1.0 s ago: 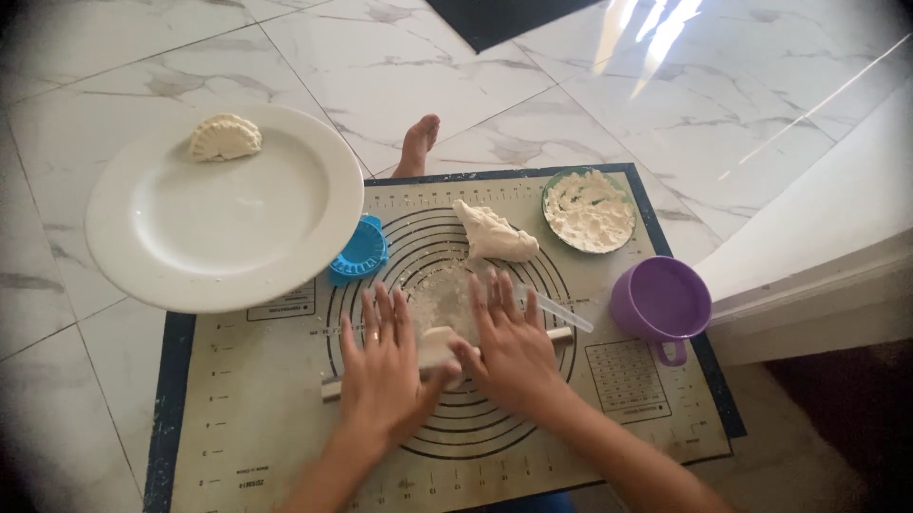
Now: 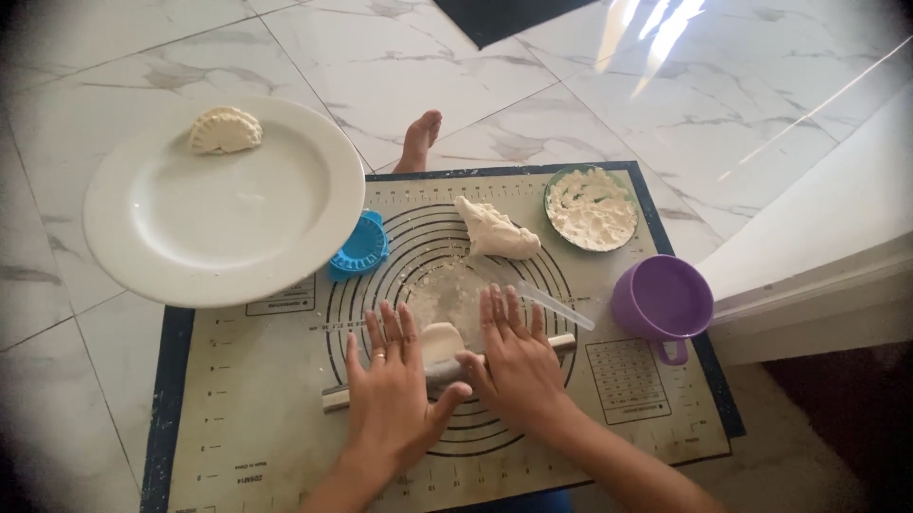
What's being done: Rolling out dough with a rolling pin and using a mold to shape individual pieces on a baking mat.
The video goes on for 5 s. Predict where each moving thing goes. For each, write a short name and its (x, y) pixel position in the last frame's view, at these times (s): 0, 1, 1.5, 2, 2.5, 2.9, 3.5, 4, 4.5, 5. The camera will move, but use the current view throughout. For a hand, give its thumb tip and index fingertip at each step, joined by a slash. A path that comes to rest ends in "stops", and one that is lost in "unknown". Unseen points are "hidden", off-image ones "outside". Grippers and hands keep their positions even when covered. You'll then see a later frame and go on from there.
steel rolling pin: (448, 370) (445, 377) (440, 335) (437, 345) (441, 366) (437, 335) (454, 378) (517, 244) (548, 224) (548, 231)
left hand: (476, 386)/(405, 311) (463, 371)/(399, 307) (453, 295)/(392, 238) (446, 311)/(387, 256) (455, 361)/(393, 296) (451, 296)/(384, 239) (452, 363)/(407, 299) (448, 325)/(428, 286) (469, 379)/(450, 322) (471, 370)/(447, 320)
right hand: (457, 359)/(484, 293) (455, 355)/(477, 293) (435, 287)/(461, 226) (432, 300)/(459, 238) (448, 344)/(472, 281) (435, 286)/(466, 226) (470, 387)/(476, 345) (549, 295)/(556, 290) (559, 266)/(570, 265) (557, 262)/(568, 271)

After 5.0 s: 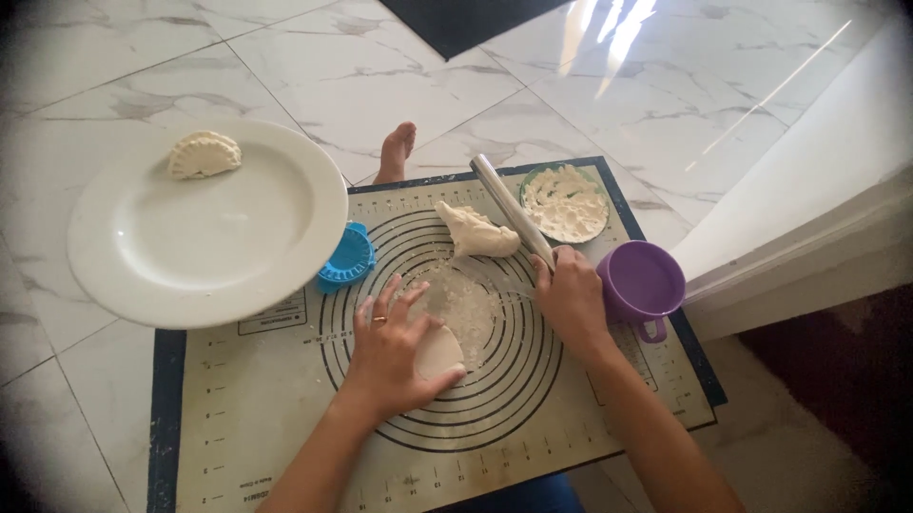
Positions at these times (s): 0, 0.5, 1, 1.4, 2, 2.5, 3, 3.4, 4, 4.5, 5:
small flattened dough piece: (437, 355) (439, 354) (438, 352) (440, 351) (436, 355) (440, 360) (440, 355) (438, 353) (426, 351) (454, 341) (447, 342)
clear plastic spatula: (514, 286) (514, 286) (508, 287) (497, 295) (486, 320) (484, 341) (488, 359) (492, 347) (464, 369) (525, 328) (533, 332)
left hand: (463, 371)/(436, 324) (451, 389)/(446, 300) (461, 380)/(435, 281) (465, 375)/(432, 282) (452, 361)/(442, 299) (448, 351)/(439, 339) (443, 341)/(441, 320) (437, 337)/(435, 323) (424, 342)/(421, 331) (449, 328)/(440, 319) (427, 328)/(421, 297)
right hand: (538, 259)/(549, 267) (535, 259)/(553, 255) (519, 298)/(524, 283) (513, 299)/(519, 292) (501, 331)/(496, 332) (496, 340)/(492, 345) (499, 370)/(498, 369) (513, 360)/(512, 360) (479, 379)/(478, 376) (546, 339)/(547, 336) (545, 272)/(548, 242)

